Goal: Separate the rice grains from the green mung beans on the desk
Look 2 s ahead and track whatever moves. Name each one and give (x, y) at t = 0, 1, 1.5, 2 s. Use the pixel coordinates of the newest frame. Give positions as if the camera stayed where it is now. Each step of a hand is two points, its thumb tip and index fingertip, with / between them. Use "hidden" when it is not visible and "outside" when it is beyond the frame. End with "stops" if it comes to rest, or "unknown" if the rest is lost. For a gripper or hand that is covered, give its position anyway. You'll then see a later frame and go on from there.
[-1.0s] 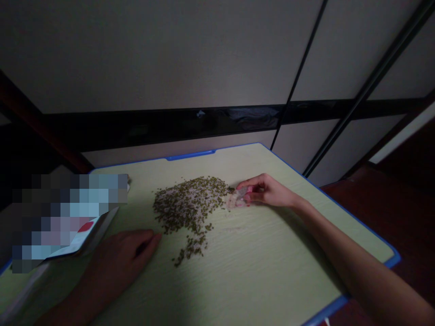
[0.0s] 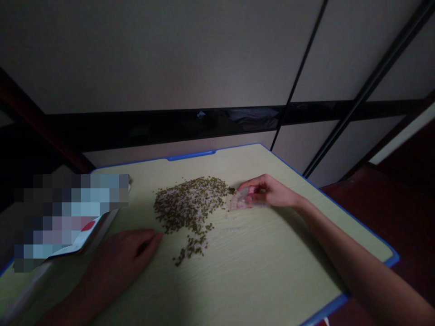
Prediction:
clear pink plastic protractor: (240, 200) (237, 194) stops

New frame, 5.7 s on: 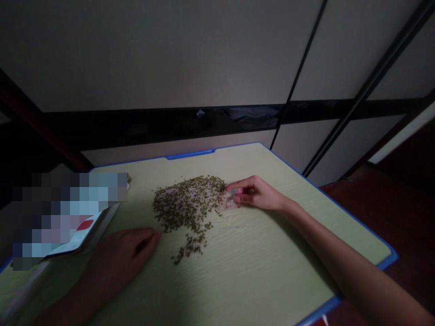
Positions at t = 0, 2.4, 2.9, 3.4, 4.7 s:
clear pink plastic protractor: (230, 198) (231, 209) (232, 213) (227, 199) (228, 197)
right hand: (235, 201)/(224, 195) (239, 208)/(224, 204) (243, 212)/(227, 207) (234, 203)/(223, 194) (234, 198)/(224, 191)

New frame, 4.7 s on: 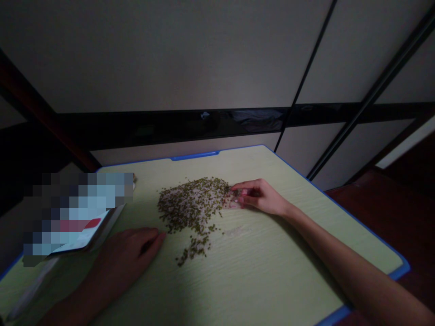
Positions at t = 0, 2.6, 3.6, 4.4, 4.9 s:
clear pink plastic protractor: (232, 199) (230, 218) (230, 216) (226, 222) (236, 236)
small cluster of white rice grains: (237, 230) (237, 230) (237, 230) (237, 230) (244, 249)
right hand: (238, 201)/(229, 193) (239, 218)/(223, 212) (238, 213)/(224, 208) (234, 218)/(220, 215) (240, 231)/(226, 229)

